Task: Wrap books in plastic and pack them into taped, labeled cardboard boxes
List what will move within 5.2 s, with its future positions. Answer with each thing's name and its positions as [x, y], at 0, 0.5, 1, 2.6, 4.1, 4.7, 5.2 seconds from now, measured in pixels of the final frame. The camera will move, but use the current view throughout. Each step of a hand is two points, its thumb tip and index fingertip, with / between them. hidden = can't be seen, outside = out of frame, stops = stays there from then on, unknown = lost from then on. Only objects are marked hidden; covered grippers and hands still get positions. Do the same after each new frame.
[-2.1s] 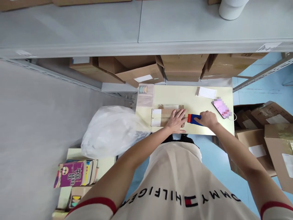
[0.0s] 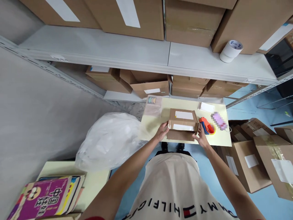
small cardboard box: [183, 123] [183, 126] [181, 124] [175, 121] [173, 121] [173, 123] [174, 124]
plastic-wrapped book: [153, 105] [153, 105] [153, 105] hidden [176, 120] [178, 123] [172, 121]
left hand: [170, 127]/[170, 121] [170, 128]/[170, 122] [172, 136]/[172, 115] unknown
right hand: [192, 134]/[199, 123] [200, 126]/[201, 118] [193, 136]/[193, 116] [184, 133]/[187, 116] [182, 135]/[189, 112] [184, 136]/[181, 119] [197, 127]/[201, 119]

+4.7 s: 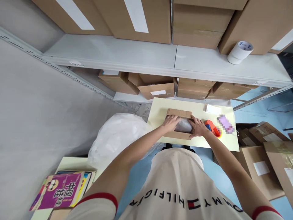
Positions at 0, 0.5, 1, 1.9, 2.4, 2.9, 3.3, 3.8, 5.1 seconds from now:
small cardboard box: [179, 125] [179, 126] [179, 125] [183, 125] [184, 125] [184, 125] [184, 124] [185, 125] [180, 126]
orange and blue tape dispenser: [213, 128] [213, 128] [213, 128] [213, 128] [213, 128] [213, 128] [212, 127] [205, 120] [192, 124]
left hand: [175, 126]/[180, 120] [161, 127]/[162, 119] [163, 134]/[167, 126] [168, 126]/[166, 122] [170, 126]/[171, 119] [181, 133]/[182, 121] [181, 132]/[182, 122] [181, 133]/[183, 123] [173, 119]/[172, 122]
right hand: [189, 138]/[187, 121] [203, 130]/[206, 121] [198, 135]/[193, 126] [194, 127]/[196, 114] [195, 127]/[195, 120] [195, 127]/[195, 121] [207, 132]/[211, 127] [211, 121]/[208, 117] [194, 121]/[195, 123]

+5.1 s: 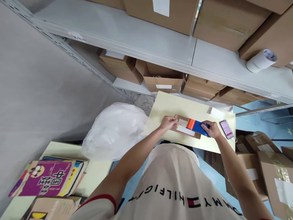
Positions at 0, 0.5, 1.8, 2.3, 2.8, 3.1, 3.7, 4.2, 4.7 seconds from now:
small cardboard box: [185, 126] [185, 127] [186, 127] [185, 125] [183, 125] [185, 125] [184, 126] [183, 124] [182, 119]
orange and blue tape dispenser: [198, 127] [201, 129] [211, 131] [209, 132] [214, 131] [212, 127] [217, 134] stops
left hand: [178, 119]/[177, 121] [172, 122]/[172, 123] [177, 133]/[184, 116] [200, 139]/[202, 122] [198, 142]/[200, 133] [202, 142]/[205, 127] [176, 125]/[174, 119] [175, 117]/[174, 119] [172, 116]/[169, 109]
right hand: [201, 125]/[201, 126] [204, 126]/[204, 127] [214, 129]/[213, 130] [212, 130]/[209, 131] [205, 130]/[206, 133] [216, 127]/[215, 126] [197, 140]/[203, 129] [196, 120]/[193, 121] [193, 122]/[194, 119]

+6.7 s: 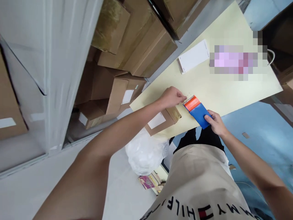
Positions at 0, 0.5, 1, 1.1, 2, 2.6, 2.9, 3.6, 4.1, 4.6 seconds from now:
small cardboard box: [161, 119] [162, 117] [162, 120] [162, 119] [158, 117] [158, 114] [159, 114] [152, 111] [157, 111] [153, 107]
orange and blue tape dispenser: [197, 111] [195, 129] [188, 131] [188, 131] [171, 103] [184, 113] [193, 131] [176, 98] [184, 115] [165, 92]
left hand: [189, 99]/[184, 102] [172, 107]/[169, 107] [176, 111]/[175, 108] [176, 110]/[175, 105] [161, 109]/[159, 97] [160, 107]/[158, 97] [157, 104]/[154, 95] [162, 105]/[154, 92] [158, 101]/[146, 92] [159, 106]/[143, 94]
right hand: [204, 115]/[204, 119] [199, 125]/[197, 134] [192, 128]/[189, 137] [192, 128]/[188, 137] [170, 91]/[174, 94] [187, 121]/[183, 105] [195, 137]/[193, 120] [178, 104]/[173, 91] [187, 122]/[187, 105] [168, 97]/[162, 89]

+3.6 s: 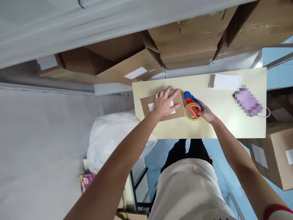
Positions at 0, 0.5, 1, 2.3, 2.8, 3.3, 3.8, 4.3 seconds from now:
orange and blue tape dispenser: [193, 106] [190, 125] [186, 97] hidden [200, 130] [195, 128] [181, 132] [145, 147]
left hand: [178, 106]/[178, 91] [178, 101]/[172, 86] [176, 105]/[167, 86] [179, 114]/[170, 96] [182, 113]/[174, 94] [177, 109]/[169, 92] [174, 144]/[171, 127] [142, 157]/[143, 115]
right hand: [195, 112]/[192, 99] [192, 132]/[195, 117] [190, 102]/[184, 92] unknown

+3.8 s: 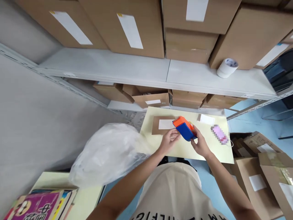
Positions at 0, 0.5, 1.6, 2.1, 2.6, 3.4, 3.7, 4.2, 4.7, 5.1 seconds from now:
small cardboard box: [165, 126] [165, 126] [165, 126] [165, 126] [169, 128] [177, 134] stops
orange and blue tape dispenser: [185, 128] [174, 124] [205, 73] stops
white shipping label: [208, 119] [208, 119] [208, 119] [208, 119] [208, 119] [208, 119] [208, 119] [208, 119] [201, 116] [204, 118]
left hand: [180, 135]/[177, 130] [174, 126]/[170, 117] [201, 73]/[200, 72] [153, 128]/[148, 124] [158, 140]/[157, 134] [166, 133]/[163, 133] [166, 132]/[160, 122] [195, 121]/[193, 119] [194, 114]/[194, 115] [201, 114]/[202, 109]
right hand: [191, 139]/[191, 126] [176, 141]/[180, 129] [204, 84]/[207, 77] [187, 137]/[186, 127] unknown

